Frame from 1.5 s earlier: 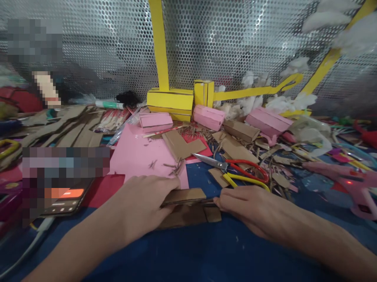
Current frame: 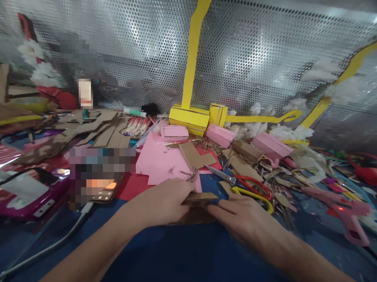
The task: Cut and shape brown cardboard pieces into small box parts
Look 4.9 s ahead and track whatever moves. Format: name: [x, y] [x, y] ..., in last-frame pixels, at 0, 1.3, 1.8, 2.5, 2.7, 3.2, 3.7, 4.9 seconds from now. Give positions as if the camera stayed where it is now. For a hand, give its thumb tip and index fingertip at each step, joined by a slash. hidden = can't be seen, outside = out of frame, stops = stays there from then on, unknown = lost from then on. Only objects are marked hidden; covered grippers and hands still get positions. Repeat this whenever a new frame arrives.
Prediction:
folded brown cardboard box body: [197, 208] [197, 209] [187, 174] [201, 161] [202, 184] [219, 201] [217, 205] [221, 203]
small brown cardboard end piece: hidden [231, 226] [231, 226] [237, 190] [239, 189] [251, 196] [232, 209] [230, 208]
thin dark metal blade: [201, 206] [230, 208] [230, 208] [230, 208] [230, 208] hidden hidden hidden
left hand: [197, 208]/[190, 209] [186, 205]/[190, 204] [196, 159]/[201, 170] [214, 175]/[206, 162] [217, 191]/[211, 170] [229, 211]/[233, 184] [228, 216]/[229, 189] [237, 215]/[232, 190]
right hand: [223, 213]/[212, 217] [244, 193]/[241, 199] [244, 188]/[231, 189] [244, 197]/[236, 198] [251, 193]/[241, 186] [257, 196]/[248, 189] [251, 210]/[248, 221] [252, 209]/[252, 227]

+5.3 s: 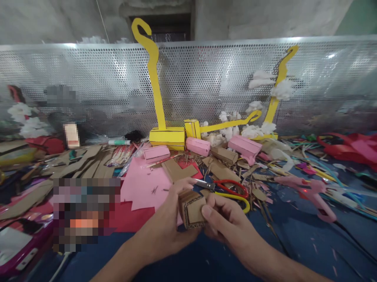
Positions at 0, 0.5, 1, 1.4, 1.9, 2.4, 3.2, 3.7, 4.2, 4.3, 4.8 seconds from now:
folded brown cardboard box body: [189, 208] [189, 219] [188, 216] [189, 216] [189, 217] [188, 216] [188, 215] [183, 206] [183, 211] [184, 211] [188, 215]
small brown cardboard end piece: [196, 210] [194, 219] [193, 218] [193, 218] [194, 220] [192, 218] [193, 216] [207, 204] [197, 212] [195, 213] [192, 219]
left hand: [198, 227]/[195, 189] [196, 232]/[200, 201] [197, 229]/[198, 201] [196, 229]/[198, 201] [196, 228]/[198, 198] [194, 225]/[195, 199] [194, 223]/[193, 201] [190, 212]/[192, 190] [193, 216]/[191, 193] [194, 217]/[192, 194] [197, 220]/[195, 197]
right hand: [206, 206]/[215, 221] [202, 213]/[213, 237] [201, 213]/[215, 239] [202, 212]/[215, 238] [201, 215]/[214, 241] [198, 218]/[211, 235] [202, 218]/[209, 227] [208, 208]/[213, 206] [203, 213]/[203, 204] [201, 215]/[203, 212] [200, 217]/[209, 227]

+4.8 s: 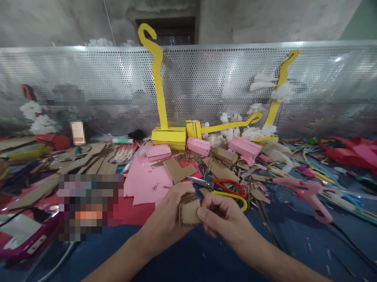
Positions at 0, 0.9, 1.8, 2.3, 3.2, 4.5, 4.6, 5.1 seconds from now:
folded brown cardboard box body: [187, 209] [188, 211] [188, 206] [187, 207] [175, 199] [173, 201] [173, 201] [174, 210]
small brown cardboard end piece: [190, 212] [190, 212] [189, 204] [190, 208] [224, 214] [224, 214] [224, 214] hidden
pink hot glue gun: [303, 190] [303, 190] [303, 190] [303, 190] [303, 190] [254, 165] [235, 167] [213, 202]
left hand: [195, 215]/[194, 193] [196, 229]/[195, 195] [196, 220]/[196, 187] [194, 215]/[196, 190] [180, 185]/[184, 188] unknown
right hand: [198, 210]/[206, 220] [198, 209]/[207, 218] [207, 195]/[212, 219] [200, 205]/[202, 216] [309, 209]/[315, 206] [253, 175]/[261, 187] [235, 178]/[240, 190] [215, 208]/[214, 210]

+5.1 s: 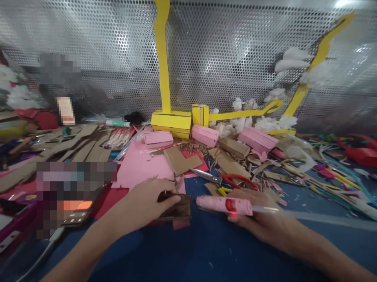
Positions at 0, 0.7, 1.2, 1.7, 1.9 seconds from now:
pink hot glue gun: [227, 206] [225, 213] [225, 215] stops
right hand: [227, 212]/[223, 212] [229, 215]/[230, 216] [229, 218]/[230, 220] [225, 219]/[230, 223] [225, 218]/[231, 223]

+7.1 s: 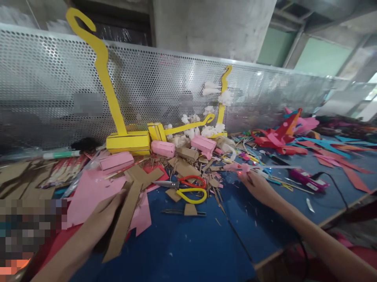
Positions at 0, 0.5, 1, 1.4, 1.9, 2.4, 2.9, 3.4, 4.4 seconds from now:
folded brown cardboard box body: hidden hidden hidden [120, 195] [133, 214] [140, 218] [143, 220] [145, 222] [142, 222]
small brown cardboard end piece: [190, 209] [190, 209] [191, 209] [182, 181] [163, 202] [159, 211] [153, 219] [152, 222] [151, 222]
right hand: [240, 174]/[247, 182] [243, 177]/[248, 177] [195, 224]/[191, 218] [183, 190]/[175, 183] [156, 204]/[157, 209] [156, 210]/[166, 216] [151, 219]/[165, 223] [151, 218]/[164, 227] [149, 218]/[165, 227]

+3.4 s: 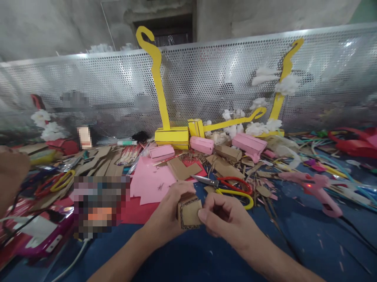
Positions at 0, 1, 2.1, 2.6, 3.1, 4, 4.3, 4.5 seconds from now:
left hand: [197, 217]/[195, 194] [198, 215]/[197, 196] [202, 222]/[202, 201] [202, 223]/[201, 204] stops
right hand: [198, 209]/[208, 222] [196, 208]/[210, 223] [198, 208]/[210, 224] [195, 211]/[207, 227] [196, 212]/[207, 228] stops

